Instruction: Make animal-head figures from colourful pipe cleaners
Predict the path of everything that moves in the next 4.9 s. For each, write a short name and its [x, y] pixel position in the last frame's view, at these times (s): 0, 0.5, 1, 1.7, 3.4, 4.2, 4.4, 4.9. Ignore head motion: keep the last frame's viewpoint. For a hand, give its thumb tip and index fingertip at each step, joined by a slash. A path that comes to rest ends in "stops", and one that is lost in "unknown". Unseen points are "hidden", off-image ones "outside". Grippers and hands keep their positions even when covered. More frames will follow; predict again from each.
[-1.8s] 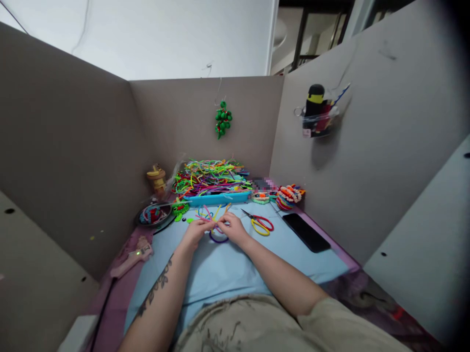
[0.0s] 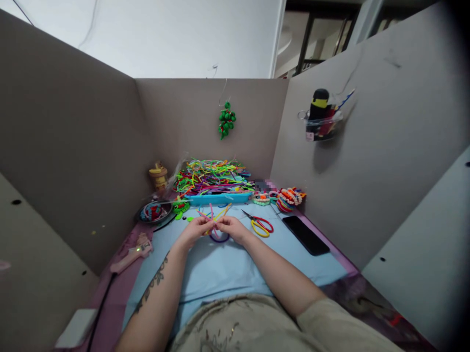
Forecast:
left hand: [215, 223]/[213, 227] [215, 223]/[214, 224] [214, 218]/[208, 212] [215, 216]/[213, 222] [211, 217]/[209, 224] [217, 219]/[217, 219] [217, 218]/[217, 220] [217, 219]/[216, 224]
right hand: [217, 226]/[215, 227] [218, 225]/[217, 226] [218, 224]/[216, 223] [217, 222]/[216, 225] [225, 217]/[223, 220] [222, 217]/[220, 218] [220, 219]/[218, 221] [217, 221]/[217, 222]

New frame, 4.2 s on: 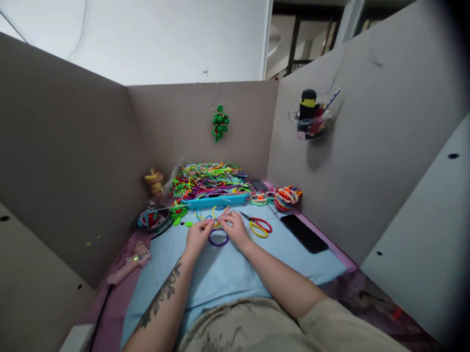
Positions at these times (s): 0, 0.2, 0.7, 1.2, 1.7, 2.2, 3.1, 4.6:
left hand: [215, 223]/[215, 222] [215, 221]/[215, 223] [215, 222]/[215, 227] [205, 219]/[205, 223] [211, 224]/[211, 227] [215, 227]/[212, 232] [214, 223]/[214, 229] [216, 229]/[218, 229]
right hand: [220, 220]/[218, 222] [218, 222]/[216, 224] [215, 224]/[216, 225] [217, 227]/[217, 229] [220, 224]/[217, 219] [223, 230]/[222, 230] [217, 224]/[218, 225] [220, 221]/[221, 225]

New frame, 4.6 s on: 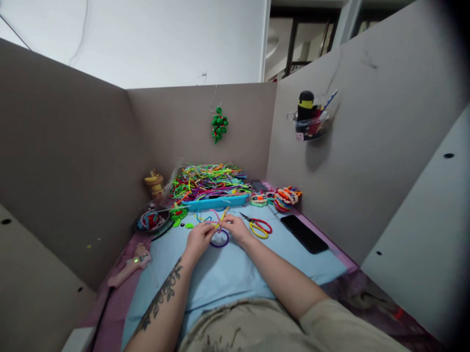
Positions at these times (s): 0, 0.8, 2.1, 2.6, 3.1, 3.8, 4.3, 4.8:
pink and yellow twisted pipe cleaners: [218, 225] [218, 223] [214, 223] [214, 222] [219, 220] [223, 220] [214, 237] [215, 231]
purple pipe cleaner ring: [220, 238] [220, 238] [220, 238] [220, 238] [220, 238] [216, 239] [210, 222] [216, 223]
left hand: [216, 230]/[218, 230] [209, 222]/[208, 222] [204, 218]/[207, 216] [214, 223]/[215, 224] [208, 221]/[206, 218] [211, 231]/[211, 230] [204, 221]/[206, 222] [214, 224]/[216, 223]
right hand: [220, 223]/[221, 227] [221, 223]/[221, 226] [218, 227]/[217, 228] [218, 228]/[216, 220] [226, 215]/[227, 215] [234, 212]/[232, 208] [220, 228]/[221, 229] [218, 229]/[217, 231]

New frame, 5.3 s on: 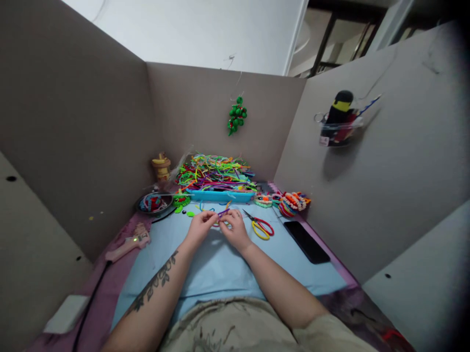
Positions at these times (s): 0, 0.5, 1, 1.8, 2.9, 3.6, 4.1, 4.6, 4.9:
purple pipe cleaner ring: [222, 215] [222, 220] [221, 223] [225, 222] [223, 222] [222, 224] stops

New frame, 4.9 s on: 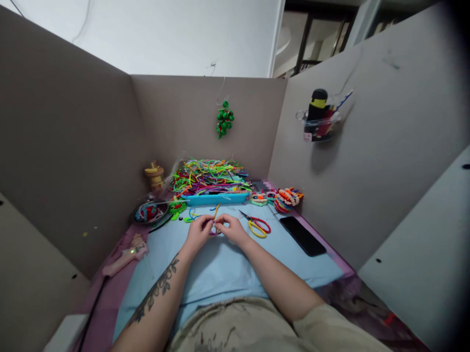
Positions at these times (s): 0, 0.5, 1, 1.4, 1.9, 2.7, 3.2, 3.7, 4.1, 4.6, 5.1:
purple pipe cleaner ring: [215, 230] [215, 228] [216, 226] [216, 225] [214, 221] [214, 219] [210, 228] [211, 226] stops
left hand: [212, 222]/[215, 220] [213, 221]/[214, 223] [215, 222]/[216, 223] [217, 222]/[217, 224] [206, 215]/[207, 219] [206, 215]/[206, 217] [211, 220]/[210, 221] [206, 221]/[207, 215] [209, 221]/[210, 219] stops
right hand: [217, 224]/[216, 224] [217, 224]/[215, 223] [218, 222]/[216, 224] [219, 221]/[217, 225] [222, 217]/[220, 219] [214, 226]/[214, 226] [216, 233]/[216, 237] [215, 228]/[214, 230] [220, 220]/[220, 224] [216, 226]/[215, 230] [216, 227]/[215, 231]

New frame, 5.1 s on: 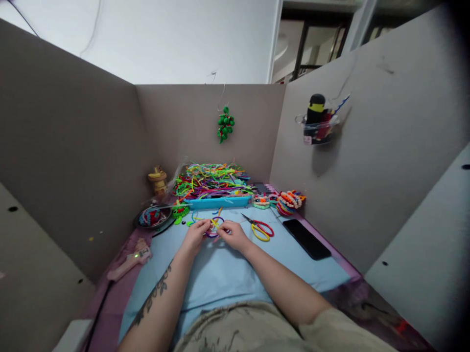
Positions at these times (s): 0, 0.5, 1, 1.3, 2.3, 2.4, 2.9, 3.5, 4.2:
left hand: [212, 222]/[213, 223] [215, 224]/[215, 224] [215, 225]/[215, 228] [217, 228]/[219, 230] [218, 228]/[219, 231] [218, 228]/[219, 232] [218, 229]/[219, 231] [219, 229]/[217, 230] [207, 218]/[205, 223]
right hand: [219, 230]/[217, 235] [217, 233]/[216, 237] [220, 229]/[216, 223] [220, 228]/[215, 224] [218, 228]/[218, 228] [218, 228]/[218, 229] [219, 227]/[217, 228] [221, 227]/[218, 230] [217, 228]/[217, 220]

